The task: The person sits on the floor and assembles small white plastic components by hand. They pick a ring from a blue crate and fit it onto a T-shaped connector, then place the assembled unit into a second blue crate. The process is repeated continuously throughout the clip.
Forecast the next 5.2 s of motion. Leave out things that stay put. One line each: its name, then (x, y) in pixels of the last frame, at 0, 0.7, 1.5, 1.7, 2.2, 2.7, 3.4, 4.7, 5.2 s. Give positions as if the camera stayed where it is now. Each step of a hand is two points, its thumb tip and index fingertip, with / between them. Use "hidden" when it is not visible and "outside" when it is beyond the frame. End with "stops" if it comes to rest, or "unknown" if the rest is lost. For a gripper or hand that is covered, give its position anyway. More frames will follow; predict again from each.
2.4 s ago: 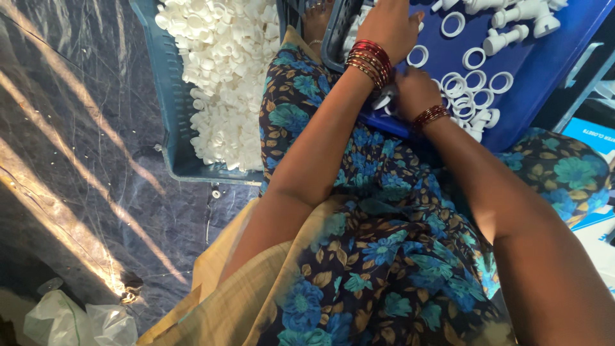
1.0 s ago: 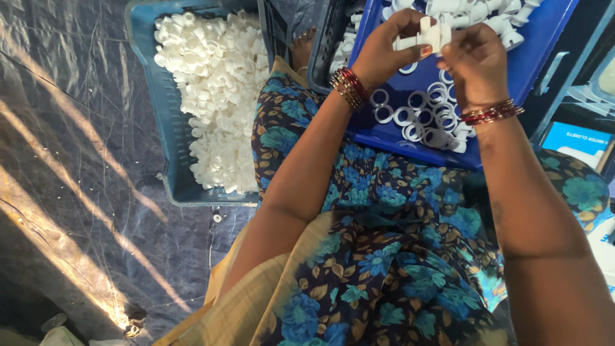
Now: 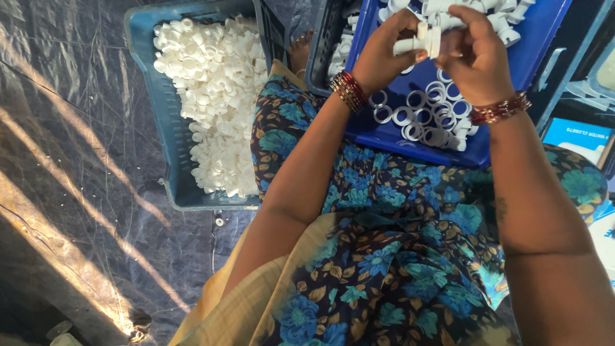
white T-shaped connector: (413, 42) (411, 41) (410, 44) (409, 47) (342, 18) hidden hidden hidden hidden
white T-shaped connector: hidden hidden hidden hidden (383, 59) (386, 54) (406, 38) (415, 45) (414, 41)
white plastic ring: (378, 98) (378, 98) (378, 98) (378, 98) (378, 98) (378, 98) hidden (433, 41) (431, 39)
left hand: (425, 55)/(418, 33) (423, 54)/(417, 30) (422, 55)/(415, 33) (420, 60)/(414, 38) (357, 17)/(324, 1) (388, 21)/(392, 5) (405, 37)/(413, 12) (425, 57)/(423, 28) (426, 54)/(422, 27)
right hand: (442, 55)/(452, 14) (431, 59)/(457, 13) (426, 54)/(440, 21) (426, 56)/(431, 33) (381, 101)/(373, 81) (388, 81)/(386, 64) (377, 108)/(375, 99) (434, 49)/(435, 27) (439, 45)/(449, 9)

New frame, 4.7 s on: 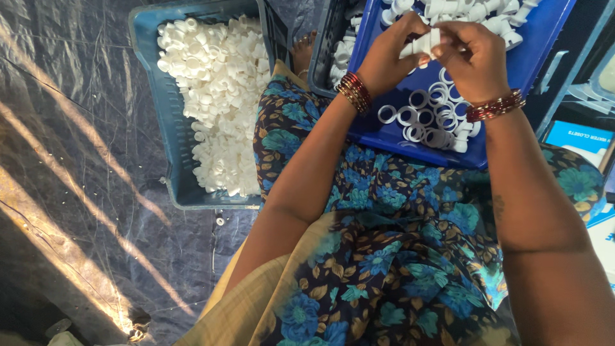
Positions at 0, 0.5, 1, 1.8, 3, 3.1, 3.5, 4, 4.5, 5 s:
white T-shaped connector: hidden hidden hidden hidden (395, 39) (395, 39) (392, 41) (383, 49) (435, 42) (428, 41)
white plastic ring: hidden hidden hidden hidden hidden hidden (409, 68) (434, 74) (500, 13) (445, 32)
white plastic ring: hidden hidden hidden hidden (420, 43) (414, 48) (437, 58) stops
left hand: (427, 58)/(426, 30) (428, 55)/(424, 29) (427, 55)/(421, 27) (426, 58)/(420, 34) (391, 41)/(383, 18) (397, 38)/(391, 16) (402, 49)/(394, 29) (391, 78)/(393, 63) (440, 58)/(436, 28) (440, 51)/(434, 33)
right hand: (437, 50)/(438, 29) (441, 47)/(452, 11) (439, 46)/(452, 7) (433, 50)/(446, 13) (392, 93)/(395, 66) (393, 87)/(397, 56) (388, 92)/(392, 78) (428, 74)/(420, 64) (506, 15)/outside (455, 19)/(446, 15)

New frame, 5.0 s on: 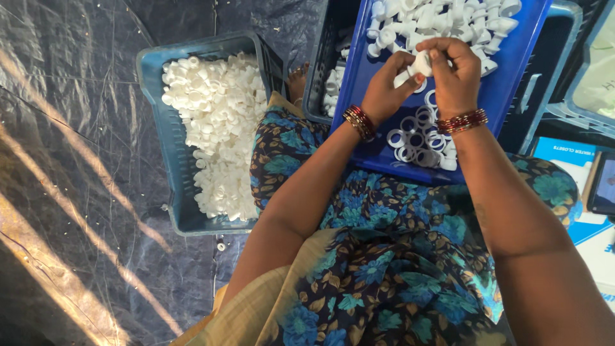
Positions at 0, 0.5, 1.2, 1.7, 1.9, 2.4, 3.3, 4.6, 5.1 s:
white T-shaped connector: (411, 70) (409, 67) (415, 66) (413, 66) (414, 65) (413, 67) (343, 54) hidden hidden
white plastic ring: (418, 85) (418, 85) (418, 85) (418, 85) (418, 85) (418, 85) (418, 85) (419, 57) (425, 66)
left hand: (423, 78)/(417, 63) (421, 75)/(416, 51) (422, 77)/(420, 50) (420, 76)/(418, 50) (421, 77)/(419, 52) (419, 78)/(415, 57) (366, 68)/(352, 59) (418, 71)/(410, 51) (419, 77)/(411, 58)
right hand: (433, 51)/(425, 48) (429, 75)/(431, 44) (440, 62)/(443, 34) (434, 65)/(444, 30) (431, 68)/(444, 35) (429, 69)/(439, 35) (433, 91)/(441, 77) (421, 68)/(425, 41) (433, 66)/(428, 49)

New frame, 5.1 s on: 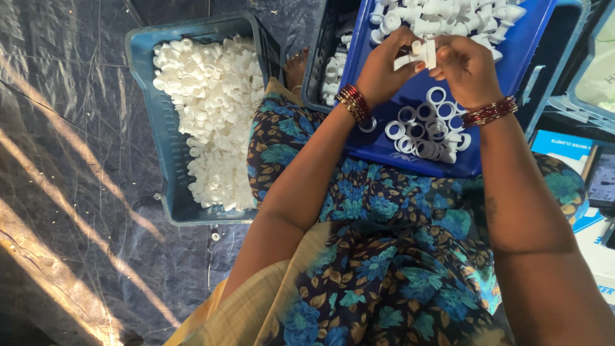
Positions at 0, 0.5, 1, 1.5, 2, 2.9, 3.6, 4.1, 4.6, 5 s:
white plastic ring: (430, 54) (430, 54) (430, 53) (431, 55) (430, 51) (429, 53) (427, 51) (428, 53) (350, 18) hidden
white T-shaped connector: (411, 57) (412, 56) (412, 56) (413, 58) (412, 55) (412, 56) (411, 55) (411, 56) (346, 28) hidden
left hand: (422, 65)/(415, 46) (419, 65)/(415, 43) (423, 65)/(415, 44) (423, 67)/(418, 45) (423, 65)/(417, 42) (424, 64)/(411, 45) (422, 65)/(413, 40) (423, 65)/(415, 37) (359, 31)/(337, 11) (387, 47)/(371, 24)
right hand: (437, 54)/(433, 37) (432, 55)/(432, 40) (429, 71)/(430, 39) (434, 62)/(435, 45) (441, 58)/(442, 23) (434, 57)/(444, 19) (432, 62)/(439, 27) (427, 64)/(435, 31) (449, 48)/(463, 23) (429, 89)/(435, 60)

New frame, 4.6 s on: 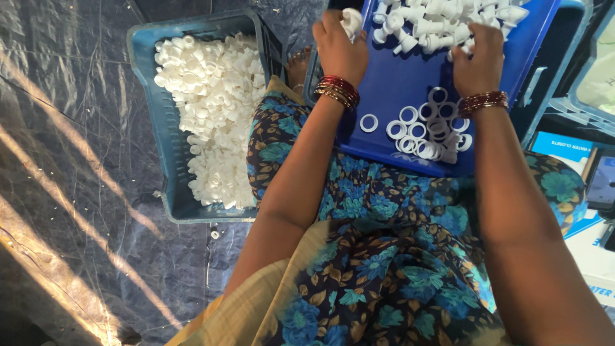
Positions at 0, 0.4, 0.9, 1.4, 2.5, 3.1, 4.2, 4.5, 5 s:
white T-shaped connector: hidden (381, 35) (413, 56) (403, 46) (379, 55) (376, 45) (397, 44) stops
white plastic valve fitting: hidden hidden hidden hidden (448, 50) (430, 33) (442, 26) (443, 28) (439, 34)
left hand: (362, 30)/(340, 10) (389, 47)/(373, 23) (412, 43)/(413, 53) (396, 40)/(397, 39) (390, 32)/(386, 38) (386, 25)/(382, 30) (422, 46)/(414, 21) (420, 46)/(421, 20) (423, 46)/(418, 13)
right hand: (451, 48)/(466, 24) (430, 89)/(436, 60) (414, 72)/(425, 42) (423, 79)/(427, 53) (422, 86)/(419, 50) (434, 44)/(449, 9) (469, 33)/(471, 12) (464, 32)/(468, 7) (461, 34)/(455, 18)

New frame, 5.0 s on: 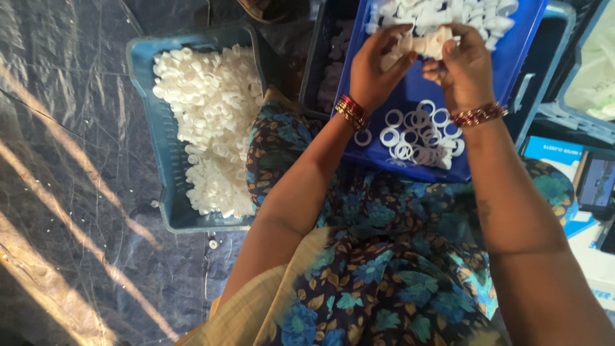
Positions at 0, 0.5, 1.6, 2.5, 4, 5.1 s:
white T-shaped connector: (392, 58) (394, 61) (394, 68) (409, 75) (432, 77) (418, 77)
white plastic valve fitting: (430, 44) (427, 48) (419, 51) (433, 51) (453, 50) (445, 48)
left hand: (415, 55)/(408, 25) (415, 59)/(412, 39) (400, 48)/(401, 41) (417, 48)/(419, 48) (444, 52)/(437, 46) (423, 39)/(423, 45)
right hand: (450, 44)/(444, 29) (450, 38)/(439, 39) (411, 65)/(424, 34) (440, 51)/(442, 40) (474, 48)/(459, 52) (449, 56)/(456, 36)

